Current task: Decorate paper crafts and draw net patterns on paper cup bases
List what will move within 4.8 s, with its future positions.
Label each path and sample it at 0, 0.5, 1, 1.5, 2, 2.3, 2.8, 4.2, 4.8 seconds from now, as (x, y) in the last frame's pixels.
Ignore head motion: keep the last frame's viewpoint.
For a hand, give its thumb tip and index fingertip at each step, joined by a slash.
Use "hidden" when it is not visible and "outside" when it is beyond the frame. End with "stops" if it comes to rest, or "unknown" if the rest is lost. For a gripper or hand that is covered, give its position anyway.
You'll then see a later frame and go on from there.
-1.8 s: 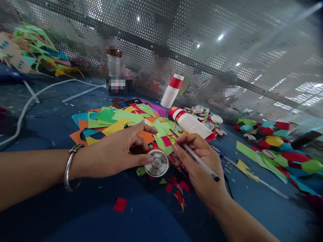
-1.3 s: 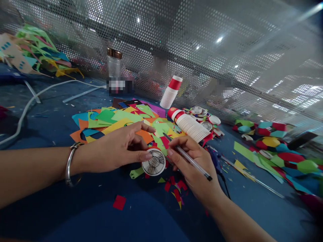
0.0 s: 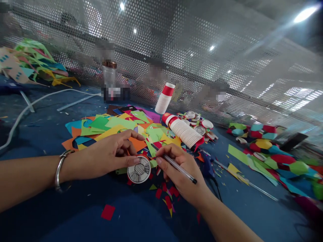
paper cup base turtle with net pattern: (139, 169) (140, 166) (147, 157) (147, 154) (146, 147) (145, 146) (146, 147) (144, 148) (144, 152)
clear pen with black ends: (178, 168) (179, 164) (182, 164) (182, 165) (187, 161) (191, 162) (180, 174) (184, 171) (182, 172)
left hand: (143, 160)/(143, 140) (144, 156)/(144, 139) (146, 154)/(146, 134) (144, 157)/(143, 129) (143, 145)/(139, 125) (143, 141)/(137, 123) (143, 142)/(138, 123) (143, 142)/(139, 125) (143, 141)/(142, 131)
right hand: (156, 157)/(157, 158) (161, 151)/(159, 156) (159, 151)/(159, 159) (160, 152)/(160, 160) (167, 146)/(162, 156) (173, 145)/(163, 142) (159, 157)/(161, 166) (162, 157)/(165, 167) (159, 157)/(164, 168)

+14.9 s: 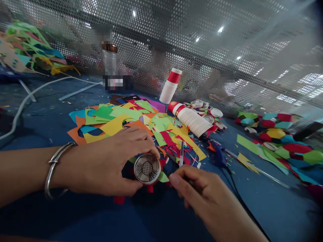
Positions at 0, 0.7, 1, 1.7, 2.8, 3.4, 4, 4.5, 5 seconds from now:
paper cup base turtle with net pattern: (147, 168) (150, 177) (152, 176) (152, 169) (150, 171) (159, 165) (220, 117) (221, 106) hidden
left hand: (143, 181)/(155, 164) (142, 192)/(157, 174) (143, 190)/(166, 168) (142, 181)/(170, 141) (137, 179)/(177, 147) (147, 164)/(161, 121) (145, 147)/(150, 123) (144, 147)/(151, 126) (144, 148)/(150, 129)
right hand: (171, 171)/(175, 191) (167, 183)/(171, 205) (169, 185)/(173, 207) (171, 183)/(175, 204) (158, 159)/(157, 165) (167, 154)/(167, 163) (227, 117)/(223, 119) (228, 104)/(227, 105) unknown

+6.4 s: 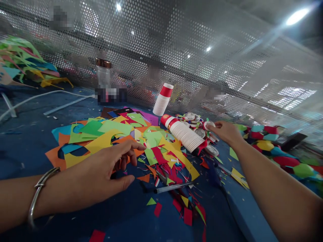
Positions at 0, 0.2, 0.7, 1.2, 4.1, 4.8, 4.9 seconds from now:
clear pen with black ends: (173, 188) (173, 188) (173, 188) (173, 188) hidden (186, 210) (180, 202)
plain white paper cup base turtle: (209, 126) (206, 121) (140, 205) (142, 210) (138, 214) stops
left hand: (131, 173)/(140, 153) (132, 168)/(140, 146) (131, 162)/(140, 142) (135, 229)/(149, 194) (123, 232)/(147, 190) (127, 235)/(148, 185) (126, 235)/(148, 186)
right hand: (209, 126)/(211, 124) (205, 124)/(208, 122) (139, 221)/(143, 193) (219, 200)/(217, 197) unknown

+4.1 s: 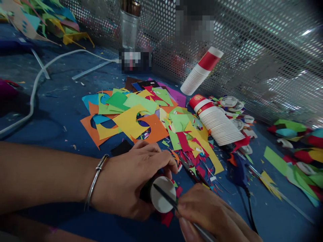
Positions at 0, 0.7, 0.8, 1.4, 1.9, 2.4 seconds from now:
clear pen with black ends: hidden (226, 219) (217, 207) (227, 213) (218, 213) (218, 210)
left hand: (149, 203)/(175, 179) (152, 206)/(176, 174) (152, 206)/(176, 174) (154, 205)/(175, 176) (151, 207)/(175, 176) (155, 208)/(177, 176)

